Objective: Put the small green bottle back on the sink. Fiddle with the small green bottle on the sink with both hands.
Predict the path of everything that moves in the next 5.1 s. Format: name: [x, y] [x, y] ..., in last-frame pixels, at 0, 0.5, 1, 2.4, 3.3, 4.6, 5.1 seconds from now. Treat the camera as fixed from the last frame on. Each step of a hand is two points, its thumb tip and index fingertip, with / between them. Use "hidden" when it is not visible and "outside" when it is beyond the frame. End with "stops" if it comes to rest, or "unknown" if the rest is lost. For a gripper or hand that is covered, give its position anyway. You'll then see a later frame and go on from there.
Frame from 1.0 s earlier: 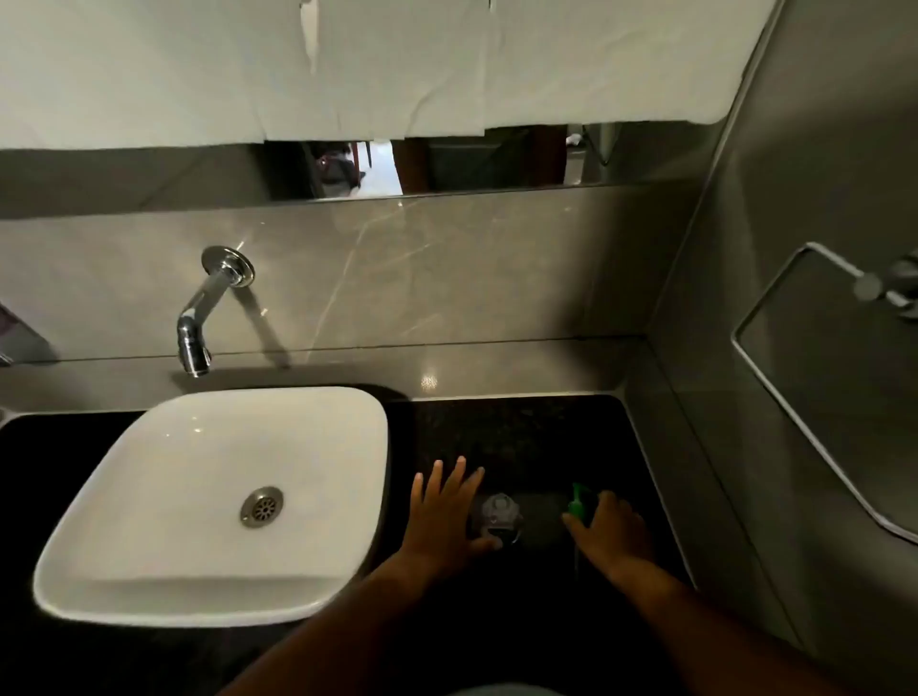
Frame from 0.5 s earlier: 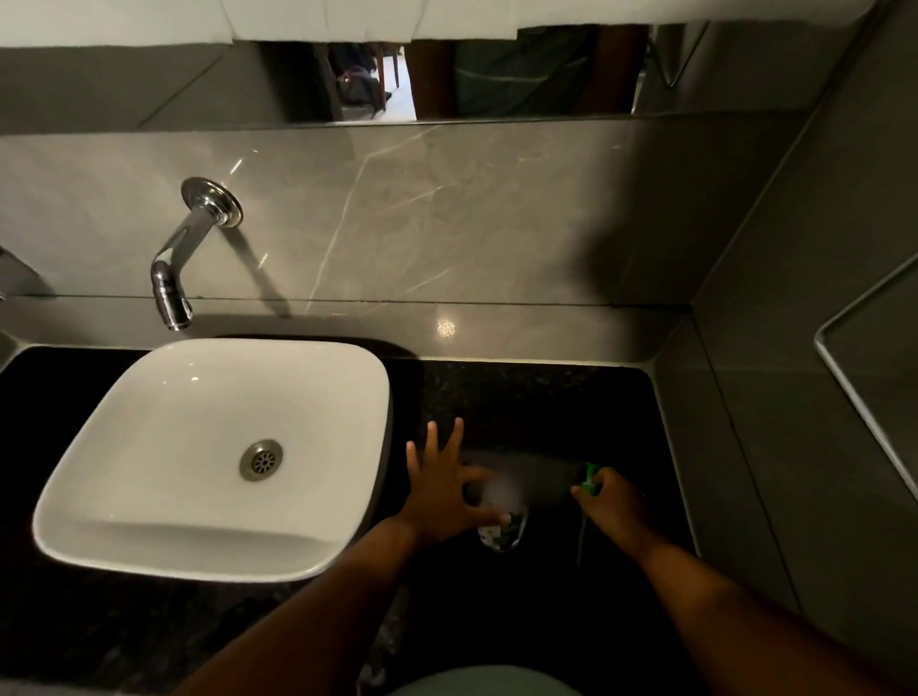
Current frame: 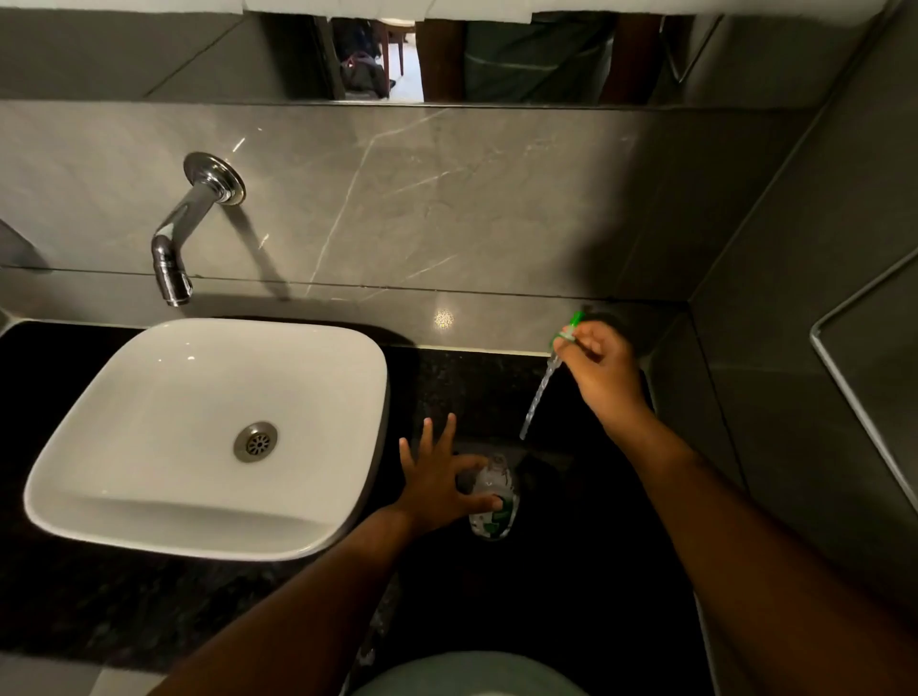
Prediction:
green soap pump head with tube: [565, 339] [507, 409] [501, 453] [507, 448] [504, 446] [495, 452] [493, 457]
left hand: [503, 504]/[492, 461] [501, 504]/[491, 463] [502, 504]/[490, 462] [505, 488]/[492, 456] [508, 485]/[496, 449] [494, 487]/[485, 457] [488, 478]/[484, 459]
right hand: [555, 342]/[564, 337] [497, 422]/[506, 404] [482, 469]/[504, 437] [477, 459]/[514, 415] [483, 460]/[518, 415] [483, 466]/[492, 450] [479, 469]/[495, 452]

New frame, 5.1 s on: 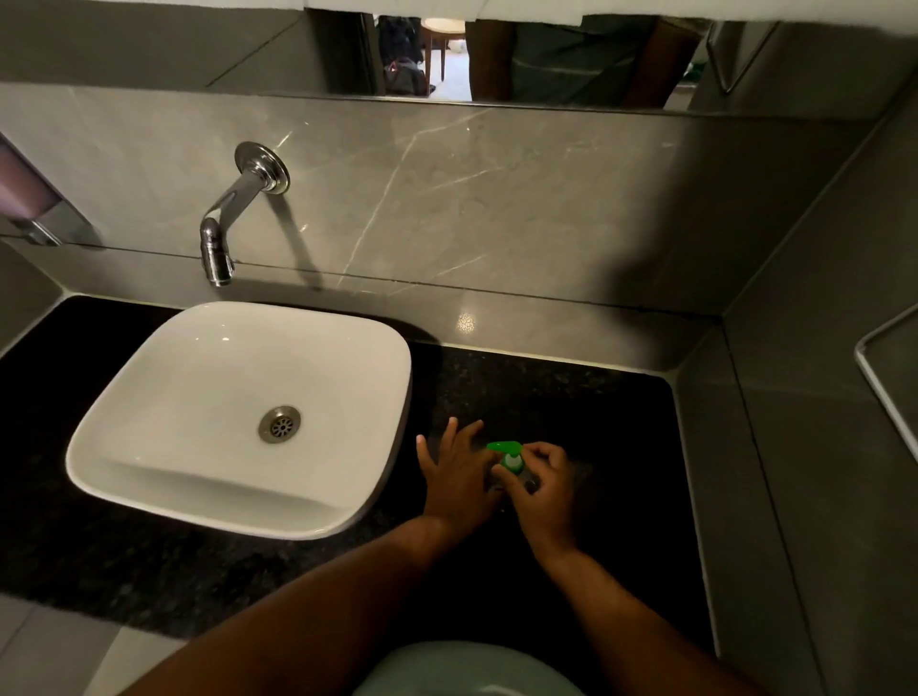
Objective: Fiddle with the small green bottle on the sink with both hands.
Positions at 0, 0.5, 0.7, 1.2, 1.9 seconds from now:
green soap pump head with tube: [511, 458] [508, 469] stops
left hand: [504, 478]/[501, 459] [518, 503]/[506, 457] [517, 505]/[503, 453] [513, 505]/[505, 466] [511, 489]/[505, 467]
right hand: [496, 468]/[513, 453] [521, 484]/[511, 427] [519, 511]/[482, 458] [531, 472]/[540, 467] [518, 474]/[510, 480]

